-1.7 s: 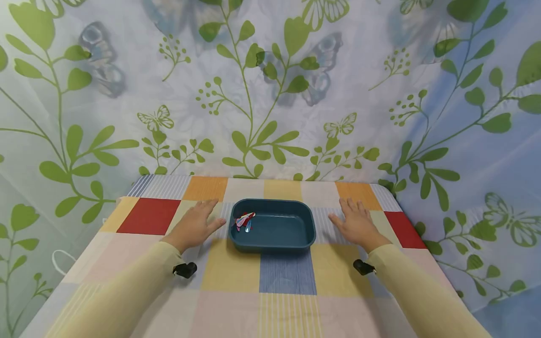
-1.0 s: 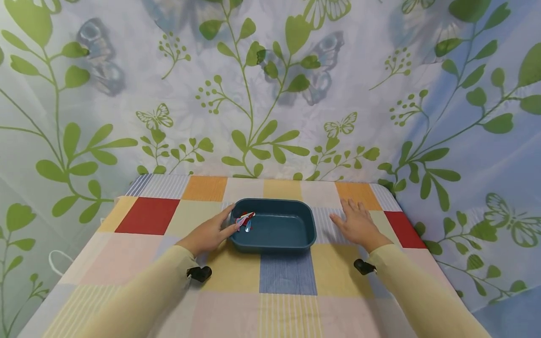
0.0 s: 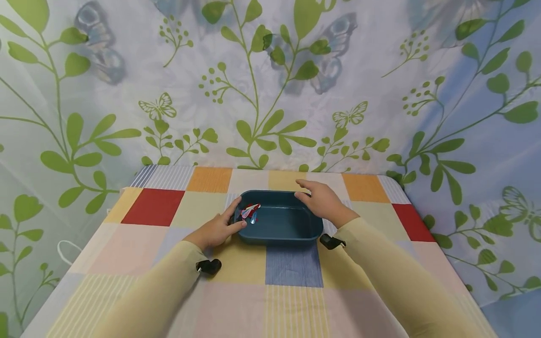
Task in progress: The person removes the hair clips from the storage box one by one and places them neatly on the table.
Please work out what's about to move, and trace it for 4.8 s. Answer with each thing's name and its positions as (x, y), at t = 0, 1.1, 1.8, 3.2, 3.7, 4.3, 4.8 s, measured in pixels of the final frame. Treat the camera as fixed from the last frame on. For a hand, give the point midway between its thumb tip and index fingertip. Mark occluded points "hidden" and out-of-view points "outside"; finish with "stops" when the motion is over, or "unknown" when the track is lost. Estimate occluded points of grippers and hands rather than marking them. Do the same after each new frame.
blue hair clip: (254, 218) (254, 218) (254, 218) (253, 220) hidden hidden (263, 207)
right hand: (300, 188) (263, 199) (255, 215) (255, 223) (258, 222) (264, 222) (265, 210)

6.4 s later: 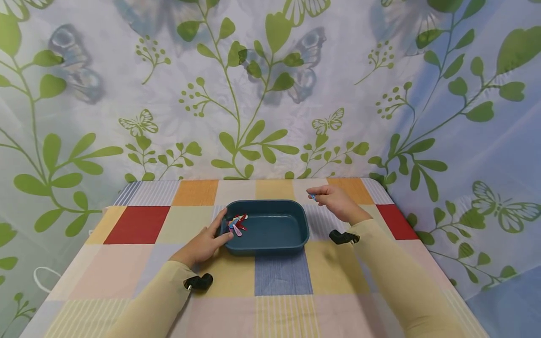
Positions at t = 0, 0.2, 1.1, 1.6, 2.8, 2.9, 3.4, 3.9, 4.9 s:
blue hair clip: (312, 196) (316, 202) (315, 214) stops
right hand: (314, 195) (319, 200) (319, 215) (318, 214) (318, 215) (318, 215) (319, 213) (313, 196) (256, 205)

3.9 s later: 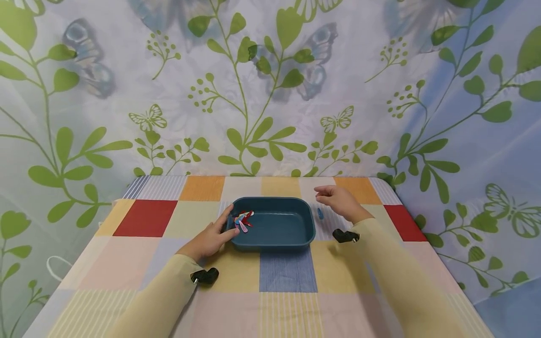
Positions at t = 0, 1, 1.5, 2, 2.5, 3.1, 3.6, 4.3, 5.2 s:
red hair clip: (247, 223) (247, 223) (247, 223) (247, 223) (245, 223) (245, 222) (245, 222) (246, 217) (251, 209)
right hand: (320, 194) (263, 202) (253, 213) (249, 221) (248, 223) (247, 224) (246, 224) (247, 221) (253, 212)

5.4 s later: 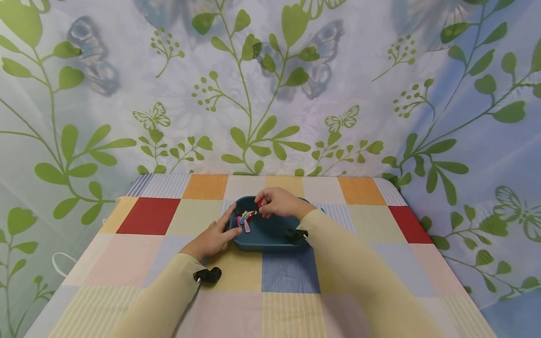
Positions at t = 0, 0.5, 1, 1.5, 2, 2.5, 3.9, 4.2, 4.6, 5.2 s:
red hair clip: (260, 203) (275, 199) (290, 198) (303, 195) (317, 195) (330, 198) (332, 215) stops
right hand: (261, 208) (276, 204) (291, 196) (307, 193) (325, 193) (335, 198) (335, 216) stops

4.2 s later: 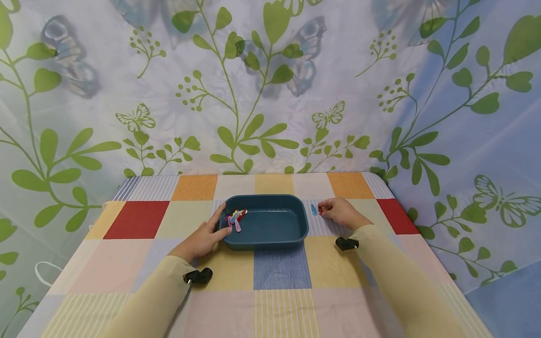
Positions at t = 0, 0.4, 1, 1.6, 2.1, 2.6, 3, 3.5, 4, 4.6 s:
right hand: (325, 211) (324, 210) (323, 210) (323, 210) (324, 209) (311, 192) (288, 190) (269, 198) (253, 206) (244, 218)

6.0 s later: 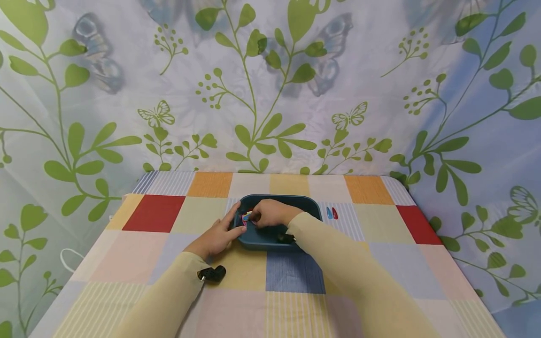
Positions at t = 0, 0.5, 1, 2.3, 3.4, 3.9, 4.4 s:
light pink hair clip: (254, 221) (256, 222) (260, 217) (328, 189) (343, 208) (342, 212) (340, 213)
right hand: (256, 225) (259, 222) (263, 217) (323, 190) (347, 207) (345, 211) (345, 212)

